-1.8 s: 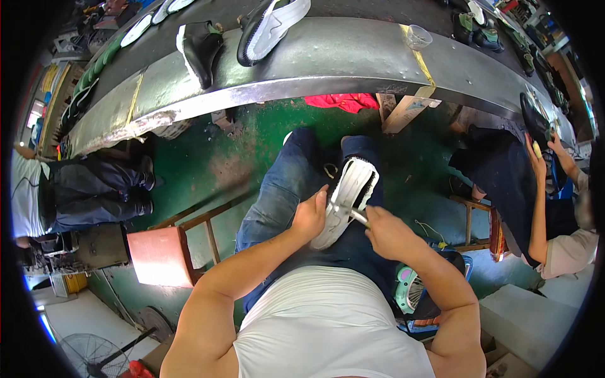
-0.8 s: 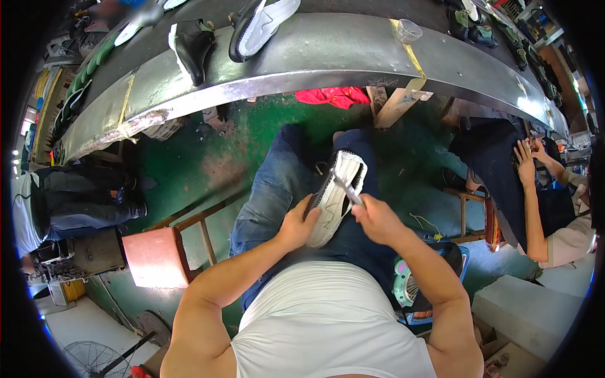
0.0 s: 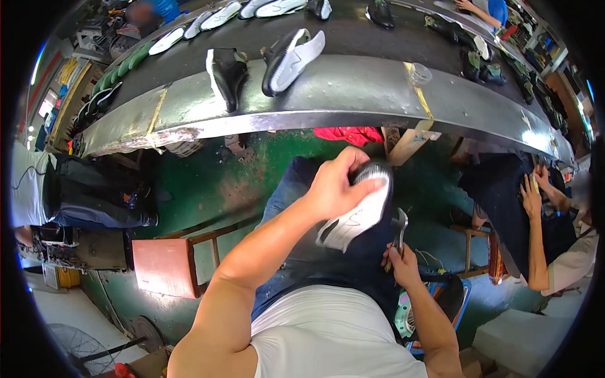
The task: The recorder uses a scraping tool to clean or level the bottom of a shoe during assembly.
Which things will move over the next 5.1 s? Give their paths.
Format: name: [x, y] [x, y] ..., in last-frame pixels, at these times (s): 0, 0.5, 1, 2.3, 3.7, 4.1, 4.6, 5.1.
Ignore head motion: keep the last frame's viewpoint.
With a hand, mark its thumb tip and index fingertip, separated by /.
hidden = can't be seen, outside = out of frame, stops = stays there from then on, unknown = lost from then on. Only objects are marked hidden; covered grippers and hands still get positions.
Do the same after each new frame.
metal lasting pliers: [398, 236] [367, 237] [367, 237] [365, 213] [348, 277] [350, 274] [350, 276] [354, 253]
black shoe with white insole on a green last: [359, 208] [346, 226] [350, 229] [347, 231] [350, 227] stops
left hand: [377, 183]/[362, 162] [328, 224]/[334, 208] [346, 226]/[337, 230] [357, 221]/[345, 205] [349, 242]/[334, 207] [326, 270]/[321, 233] [329, 267]/[323, 232] [339, 256]/[326, 227]
right hand: [392, 248]/[388, 246] [371, 256]/[374, 248] [374, 258]/[374, 253] [370, 225]/[374, 233] [370, 288]/[372, 284] [368, 286]/[369, 282] [368, 287]/[370, 283] [360, 278]/[365, 275]

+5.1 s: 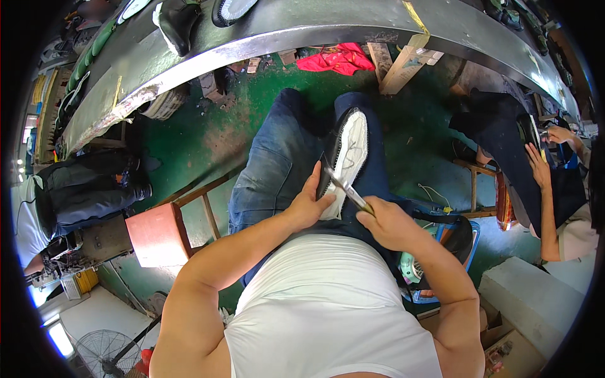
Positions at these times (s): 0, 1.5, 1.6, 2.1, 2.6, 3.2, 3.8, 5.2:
metal lasting pliers: [350, 193] [374, 180] [372, 178] [370, 179] [371, 180] [374, 161] [310, 113] [328, 170]
black shoe with white insole on a green last: [344, 163] outside stops
black shoe with white insole on a green last: [233, 9] [236, 17] [228, 22] [230, 17] [224, 17] [250, 17] [299, 168] [297, 162]
left hand: [333, 197]/[317, 164] outside outside outside outside outside [283, 145]/[283, 113] [274, 131]/[270, 107]
right hand: [358, 222]/[365, 218] [379, 186]/[366, 197] [378, 186]/[365, 196] [377, 185]/[364, 198] [377, 186]/[363, 198] [364, 184]/[372, 177] [290, 159]/[308, 133] [339, 180]/[335, 165]

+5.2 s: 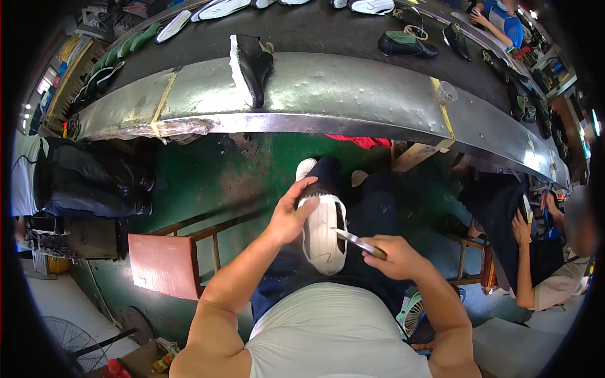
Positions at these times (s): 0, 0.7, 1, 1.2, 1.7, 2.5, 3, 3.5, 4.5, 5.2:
metal lasting pliers: [360, 244] [384, 214] [388, 211] [410, 196] [391, 237] [366, 255] [371, 257] [367, 261] [380, 231] [362, 258]
black shoe with white insole on a green last: [323, 229] [363, 249] [366, 241] [370, 230] [360, 239] [365, 238] [369, 239] [366, 238] [368, 236] [362, 238]
left hand: [320, 203]/[317, 180] [356, 270]/[359, 236] [354, 259]/[359, 224] [358, 240]/[355, 216] [344, 244]/[357, 231] [350, 269]/[350, 227] [349, 272]/[349, 225] [344, 226]/[350, 226] [354, 249]/[364, 226] [345, 258]/[344, 231]
right hand: [369, 253]/[367, 240] [375, 238]/[377, 223] [369, 257]/[385, 218] [381, 229]/[398, 204] [377, 252]/[381, 244] [385, 261]/[386, 256] [384, 276]/[388, 266] [373, 274]/[378, 269] [383, 241]/[388, 244] [366, 267]/[372, 265]

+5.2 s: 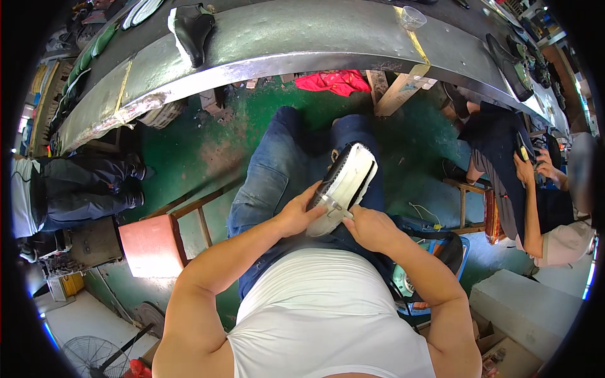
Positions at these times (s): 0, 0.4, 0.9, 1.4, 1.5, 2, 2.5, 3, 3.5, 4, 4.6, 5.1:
metal lasting pliers: [340, 210] [392, 204] [388, 201] [364, 197] [366, 197] [372, 189] [353, 190] [353, 184] [371, 179] [362, 199] [361, 198] [341, 191]
black shoe with white insole on a green last: [340, 187] [345, 175] [335, 187] [338, 188] [339, 188] [348, 189] [335, 188] [335, 183] [336, 186] [335, 186] [342, 183] [334, 180]
left hand: [324, 212]/[320, 182] [314, 202]/[316, 154] [360, 140]/[349, 143] [331, 185]/[328, 172] [331, 179]/[326, 177] [343, 183]/[332, 190] [325, 162]/[339, 165] [334, 161]/[338, 159] [342, 163]/[328, 161] [348, 165]/[333, 162] [334, 207]/[317, 182] [324, 194]/[311, 183]
right hand: [346, 219]/[354, 216] [390, 213]/[383, 218] [385, 221]/[378, 222] [371, 222]/[373, 219] [374, 220]/[375, 211] [382, 210]/[385, 209] [359, 204]/[364, 201] [350, 201]/[351, 210] [370, 186]/[366, 199] [372, 217]/[371, 206] [375, 213]/[376, 205] [358, 207]/[366, 200]

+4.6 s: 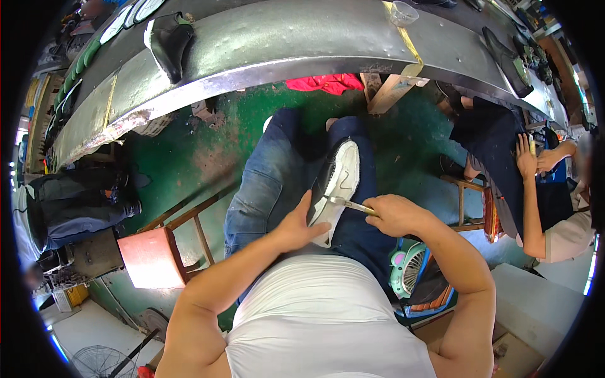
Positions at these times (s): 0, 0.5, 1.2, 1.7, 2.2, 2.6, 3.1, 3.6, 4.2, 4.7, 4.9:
metal lasting pliers: [354, 206] [335, 198] [341, 202] [350, 204] [352, 210] [362, 186] [341, 164] [360, 215] [337, 226] [339, 239] [363, 222]
left hand: [327, 216]/[309, 189] [316, 202]/[303, 190] [320, 205]/[301, 181] [327, 200]/[312, 174] [324, 201]/[325, 174] [323, 197]/[327, 173] [324, 199]/[313, 173] [327, 201]/[310, 172] [330, 204]/[311, 173] [323, 221]/[307, 186] [322, 223]/[306, 187]
right hand: [369, 221]/[370, 213] [350, 215]/[359, 208] [350, 226]/[358, 219] [362, 226]/[368, 220] [353, 229]/[356, 232] [368, 204]/[373, 210] [346, 186]/[359, 192] [360, 238]/[367, 237] [344, 246]/[349, 240] [354, 255]/[361, 250] [368, 242]/[371, 246]

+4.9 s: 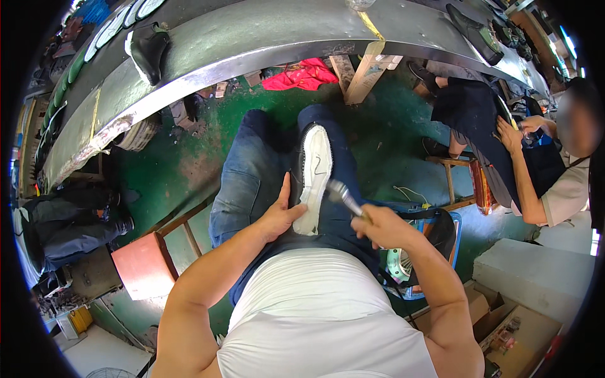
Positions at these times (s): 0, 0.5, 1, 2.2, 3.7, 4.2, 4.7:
metal lasting pliers: [352, 205] [347, 184] [336, 218] stops
black shoe with white insole on a green last: [311, 178] [306, 172] [265, 79] [258, 62] [298, 165] [342, 119] outside
left hand: [308, 206]/[289, 174] [298, 191]/[289, 170] [231, 75]/[281, 68] [227, 56]/[268, 45] [285, 147]/[299, 151] [303, 153]/[289, 103] [273, 6]/[275, 1]
right hand: [357, 219]/[361, 223] [354, 187]/[349, 198] [347, 222]/[351, 206] [294, 33]/[279, 17] [306, 137]/[301, 134] [378, 185]/[383, 114] outside

